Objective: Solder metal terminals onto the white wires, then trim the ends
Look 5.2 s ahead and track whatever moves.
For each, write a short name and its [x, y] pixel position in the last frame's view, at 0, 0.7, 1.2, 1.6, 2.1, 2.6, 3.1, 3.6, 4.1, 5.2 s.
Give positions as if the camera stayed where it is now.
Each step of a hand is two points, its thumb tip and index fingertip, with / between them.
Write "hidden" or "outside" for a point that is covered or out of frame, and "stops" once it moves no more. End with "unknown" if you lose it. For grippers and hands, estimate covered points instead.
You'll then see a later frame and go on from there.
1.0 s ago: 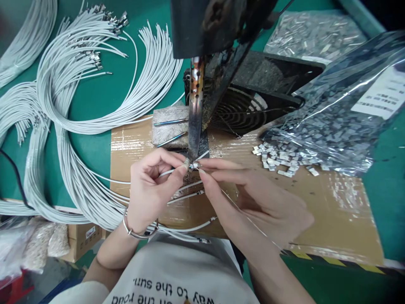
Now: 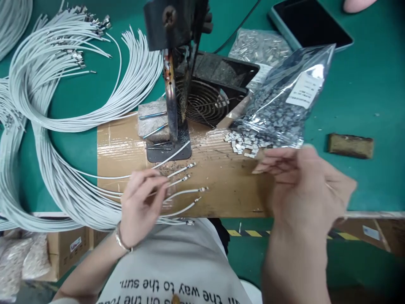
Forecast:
single white wire: hidden hidden hidden [118, 198] [118, 197] [118, 200] [117, 200] [121, 191] [117, 187] [121, 185]
thin solder wire: [255, 186] [281, 183] [280, 192] [232, 201] [220, 205] [225, 200] [230, 208] [219, 204] [223, 214] [221, 200]
small metal terminal: hidden hidden [229, 166] [184, 178] [177, 182] [180, 192] [180, 191] [181, 183] [180, 182] [182, 179]
left hand: [163, 184]/[169, 181] [191, 211]/[188, 218] [177, 176]/[183, 175] [171, 177]/[167, 189] [176, 181]/[167, 192] [180, 191]/[169, 198] [179, 190]/[171, 198] [177, 182]/[174, 197] [179, 184]/[177, 186] [178, 179]/[176, 183]
right hand: [303, 144]/[269, 153] [233, 153]/[233, 154] [229, 160]/[230, 156] [187, 178]/[184, 179] [179, 184]/[172, 182] [180, 193]/[180, 191] [182, 194]/[177, 201] [182, 185]/[182, 191] [189, 187]/[174, 187] [181, 182]/[182, 183]

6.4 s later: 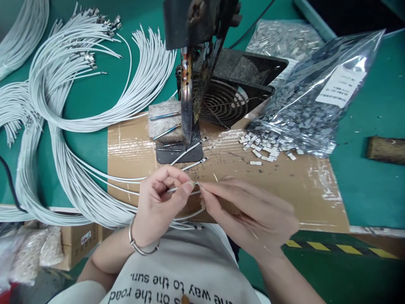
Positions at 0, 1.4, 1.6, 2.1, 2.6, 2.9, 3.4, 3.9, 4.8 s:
thin solder wire: [244, 220] [251, 204] [254, 199] [248, 202] [248, 203] [247, 200] [245, 194] [242, 190] [241, 186]
small metal terminal: [197, 184] [201, 180] [205, 176] [194, 177] [194, 178] [195, 172] [191, 156] [192, 151] [191, 148]
left hand: [190, 179]/[187, 186] [186, 174]/[185, 179] [188, 175]/[186, 180] [189, 178]/[188, 183] [191, 179]/[188, 182] [188, 173]/[185, 178] [184, 158]/[181, 163] [185, 154]/[182, 159] [183, 152]/[181, 155]
right hand: [207, 188]/[195, 185] [203, 177]/[201, 178] [208, 173]/[208, 174] [199, 173]/[196, 175] [198, 175]/[196, 178] [225, 167]/[201, 158] [213, 166]/[217, 176] [207, 159]/[211, 169] [203, 160]/[208, 167]

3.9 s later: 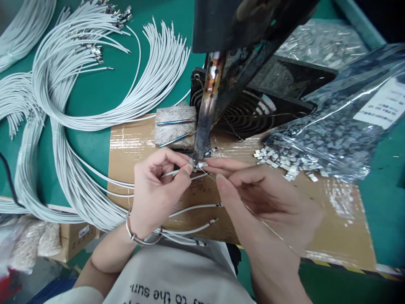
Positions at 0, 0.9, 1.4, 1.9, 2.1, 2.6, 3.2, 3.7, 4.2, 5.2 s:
right hand: [218, 176]/[223, 190] [214, 176]/[221, 188] [211, 175]/[218, 188] [213, 174]/[220, 187] [213, 174]/[220, 186] [213, 175]/[220, 185] [214, 174]/[218, 183] [213, 172]/[218, 184] [212, 174]/[216, 183] [209, 178]/[215, 183]

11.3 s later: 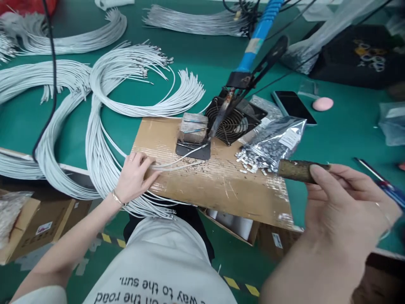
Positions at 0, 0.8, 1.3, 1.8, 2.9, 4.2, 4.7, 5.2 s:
curved bundle of white wires: [97, 91] [97, 91] [97, 91] [97, 91] [97, 91] [117, 113] [94, 125] [100, 151]
long bundle of white wires with terminals: [103, 165] [40, 189] stops
thin solder wire: [382, 213] [290, 178] [246, 162] [238, 163] hidden hidden hidden hidden
brown rectangular sponge: [302, 171] [251, 163] [208, 154] [203, 161] [234, 174] hidden hidden [323, 172]
left hand: [159, 171]/[156, 164] [106, 159]/[103, 162] [205, 147]/[203, 140] [198, 152]/[201, 147] [207, 166]/[210, 156] [139, 119]/[139, 112] [110, 132]/[111, 123] [96, 150]/[97, 154]
right hand: [300, 163]/[326, 167] [257, 164]/[271, 163] [217, 146]/[224, 145] [214, 153]/[218, 149] [243, 166]/[253, 164] unknown

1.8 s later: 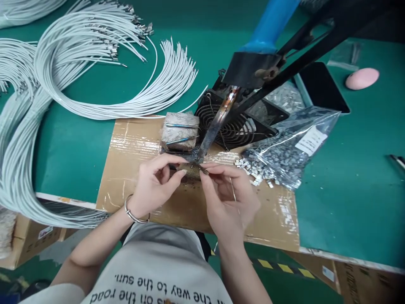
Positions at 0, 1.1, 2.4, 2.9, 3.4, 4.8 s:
curved bundle of white wires: [46, 83] [46, 83] [82, 115] [51, 137] [59, 176] [100, 171]
brown rectangular sponge: [193, 172] [230, 181] hidden hidden [348, 190] [348, 190]
left hand: [182, 171]/[186, 164] [194, 188]/[199, 176] [109, 124]/[109, 114] [75, 146]/[75, 132] [57, 173]/[59, 179] [161, 191]/[153, 179]
right hand: [203, 173]/[207, 171] [241, 187]/[255, 184] unknown

